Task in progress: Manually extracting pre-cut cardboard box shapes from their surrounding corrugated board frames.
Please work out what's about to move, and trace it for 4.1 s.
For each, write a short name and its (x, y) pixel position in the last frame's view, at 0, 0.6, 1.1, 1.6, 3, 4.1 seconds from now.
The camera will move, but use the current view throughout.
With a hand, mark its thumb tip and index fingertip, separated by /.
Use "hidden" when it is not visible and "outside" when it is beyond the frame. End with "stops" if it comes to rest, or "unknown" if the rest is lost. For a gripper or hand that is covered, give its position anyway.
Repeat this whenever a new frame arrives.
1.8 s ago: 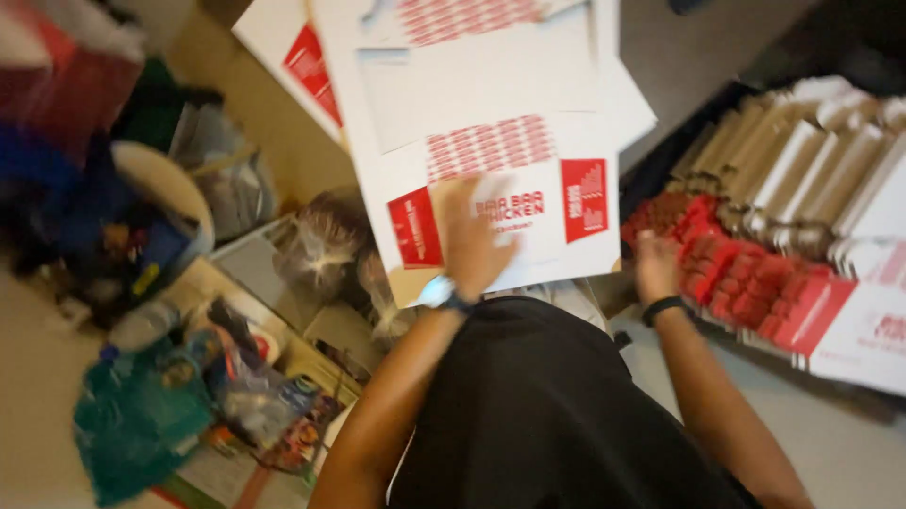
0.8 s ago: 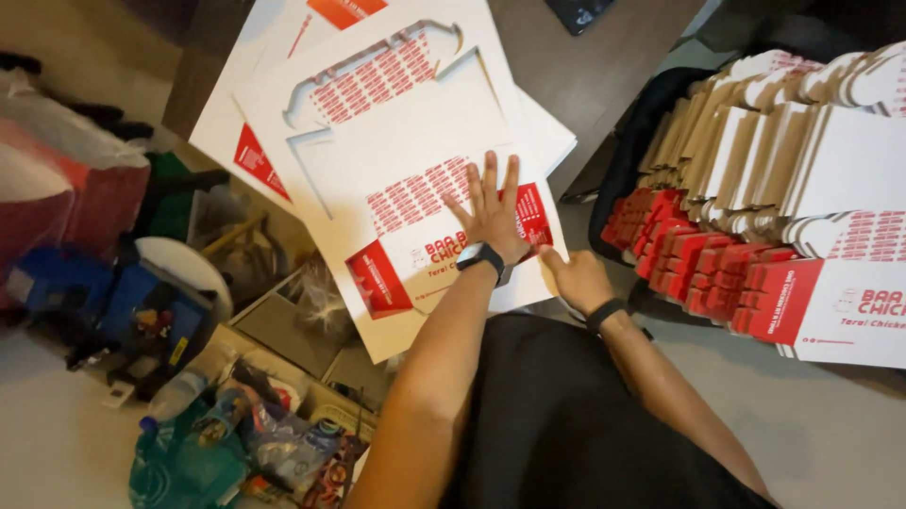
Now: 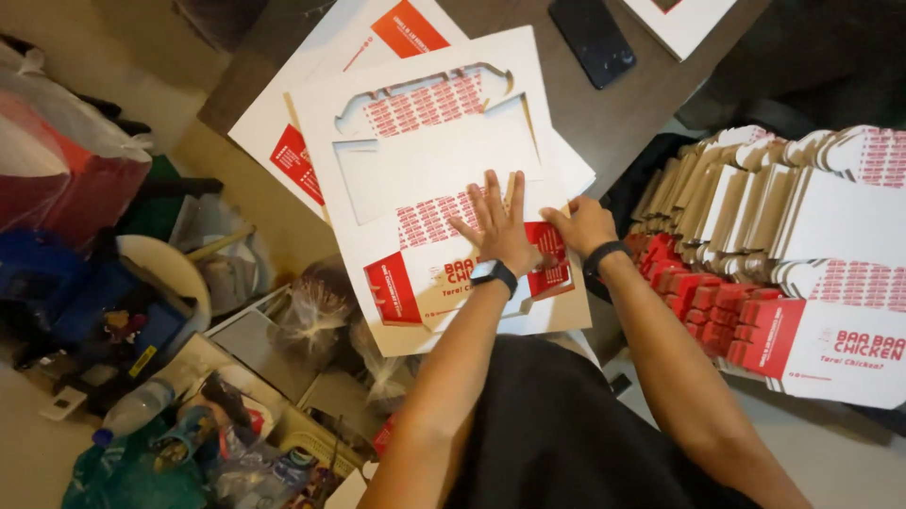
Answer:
bunch of white cardboard frames: (439, 191) (447, 196) (456, 185) (456, 181) (454, 191) (454, 193)
left hand: (535, 256)/(515, 175) (530, 258)/(497, 175) (544, 251)/(498, 169) (543, 250)/(499, 165) (515, 173)/(472, 129) (385, 212)/(354, 190)
right hand: (540, 210)/(561, 214) (571, 181)/(545, 224) (572, 173)/(563, 214) (571, 173)/(568, 217) (543, 213)/(553, 207) (554, 216)/(558, 212)

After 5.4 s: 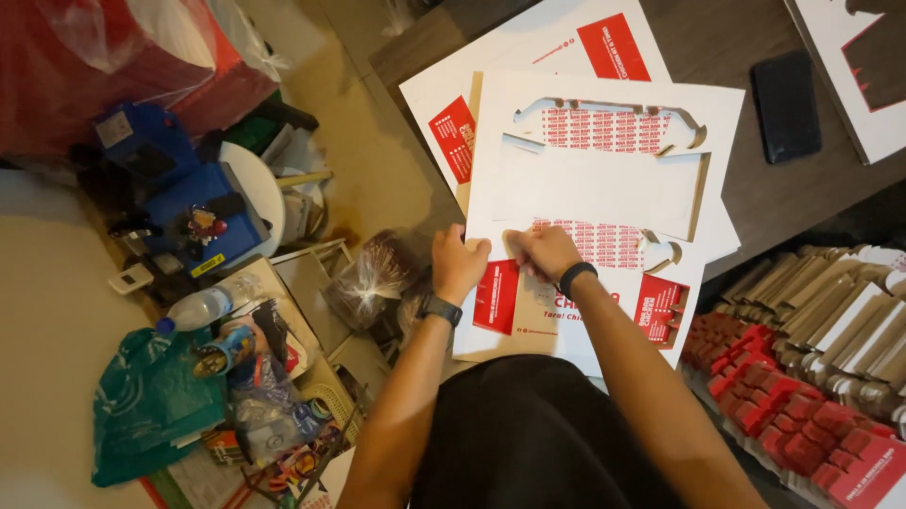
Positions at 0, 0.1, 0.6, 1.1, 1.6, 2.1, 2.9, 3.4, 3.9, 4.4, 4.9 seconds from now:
bunch of white cardboard frames: (595, 223) (598, 223) (606, 211) (601, 215) (613, 216) (620, 221) (598, 224) (642, 235) (602, 254) (659, 321) (695, 302)
left hand: (488, 245)/(466, 233) (490, 242)/(469, 235) (513, 222)/(490, 227) (508, 213)/(478, 217) (515, 227)/(494, 235) (525, 233)/(508, 239) (505, 246)/(480, 244) (535, 289)/(499, 268) (532, 294)/(516, 292) (592, 386)/(552, 359) (548, 359)/(538, 346)
right hand: (509, 235)/(518, 263) (508, 232)/(518, 261) (510, 216)/(519, 250) (508, 236)/(524, 264) (508, 242)/(520, 256) (528, 231)/(523, 238) (509, 281)/(519, 296) (513, 282)/(517, 277) (666, 312)/(684, 252) (748, 362)/(763, 293) (805, 360)/(832, 286)

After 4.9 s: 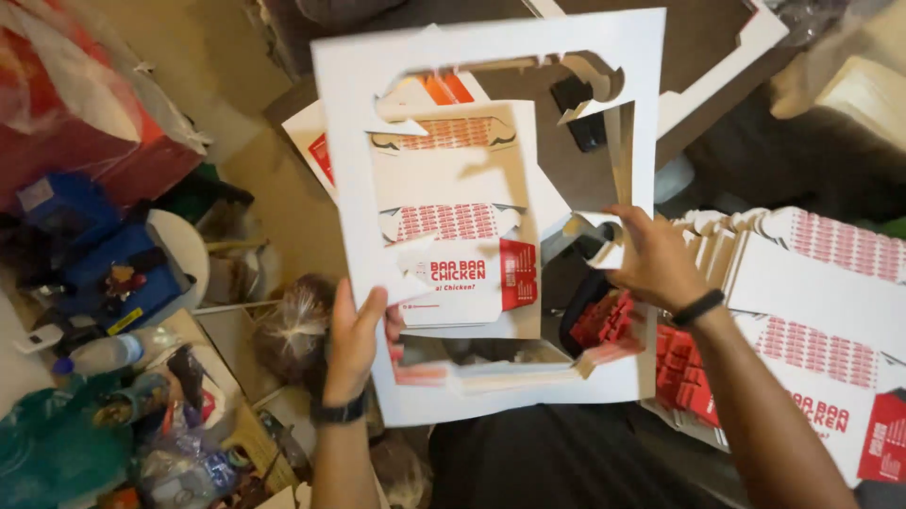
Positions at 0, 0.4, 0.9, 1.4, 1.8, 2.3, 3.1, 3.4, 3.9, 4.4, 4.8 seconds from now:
bunch of white cardboard frames: (498, 226) (496, 266) (508, 251) (493, 238) (554, 130) (627, 63) (625, 59) (625, 63) (662, 66) stops
left hand: (382, 284)/(380, 282) (403, 288)/(389, 284) (415, 307)/(404, 256) (395, 295)/(387, 243) (381, 248)/(388, 173) (548, 82)/(557, 49) (615, 63)/(592, 34) (612, 74)/(591, 41) (564, 75)/(542, 55) (372, 241)/(356, 247) (351, 249)/(345, 252)
right hand: (609, 271)/(603, 205) (573, 276)/(574, 226) (580, 276)/(575, 223) (591, 267)/(585, 206) (692, 206)/(704, 114) (741, 21)/outside outside outside outside (543, 258)/(554, 246) (549, 263)/(550, 271)

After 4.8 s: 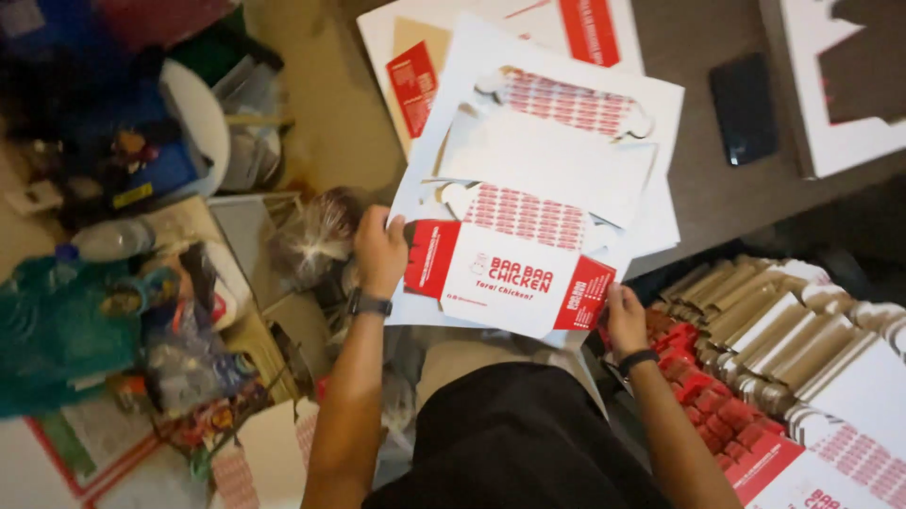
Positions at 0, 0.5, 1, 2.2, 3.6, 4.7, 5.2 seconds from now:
stack of red and white printed box blanks: (535, 198) (524, 210) (527, 208) (533, 203) (517, 191) stops
thin white cardboard frame: (531, 187) (522, 206) (520, 203) (554, 178) (509, 200) outside outside
left hand: (401, 217)/(394, 217) (408, 264)/(398, 258) (494, 258)/(479, 222) (580, 282)/(597, 223) (373, 229)/(370, 222) outside (819, 107)/(799, 113)
right hand: (614, 282)/(609, 287) (617, 295)/(616, 294) (628, 271)/(629, 271) (667, 262)/(663, 266) (608, 266)/(609, 256) outside outside

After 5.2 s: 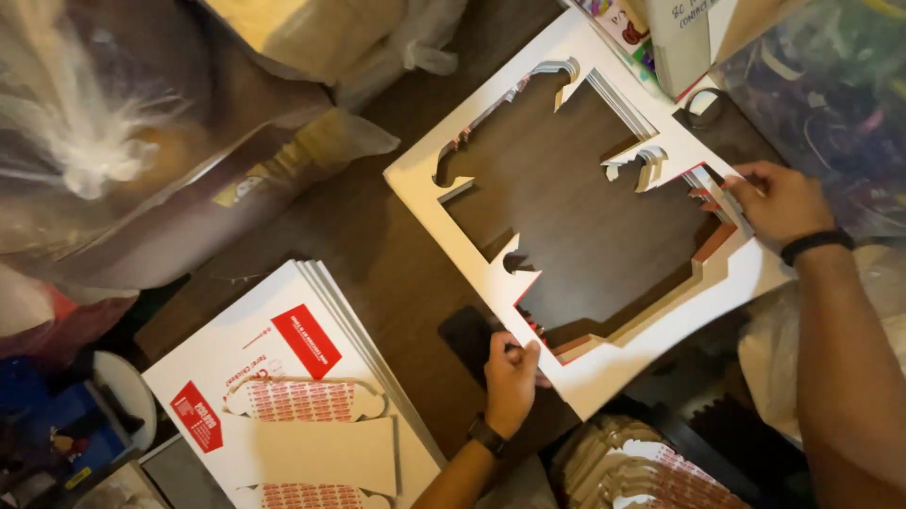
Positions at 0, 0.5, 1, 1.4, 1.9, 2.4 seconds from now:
stack of red and white printed box blanks: (314, 464) (314, 464) (314, 464) (314, 464) (321, 467) (355, 426)
thin white cardboard frame: (587, 212) (571, 191) (566, 184) (563, 191) (529, 286) (529, 286)
left hand: (534, 344)/(523, 349) (514, 311)/(481, 286) (517, 292)/(495, 248) (520, 297)/(508, 234) (294, 465)/(262, 457) outside
right hand: (732, 180)/(734, 176) (691, 186)/(701, 130) (659, 189)/(633, 139) (657, 188)/(631, 136) (559, 392)/(560, 391) outside/(421, 500)

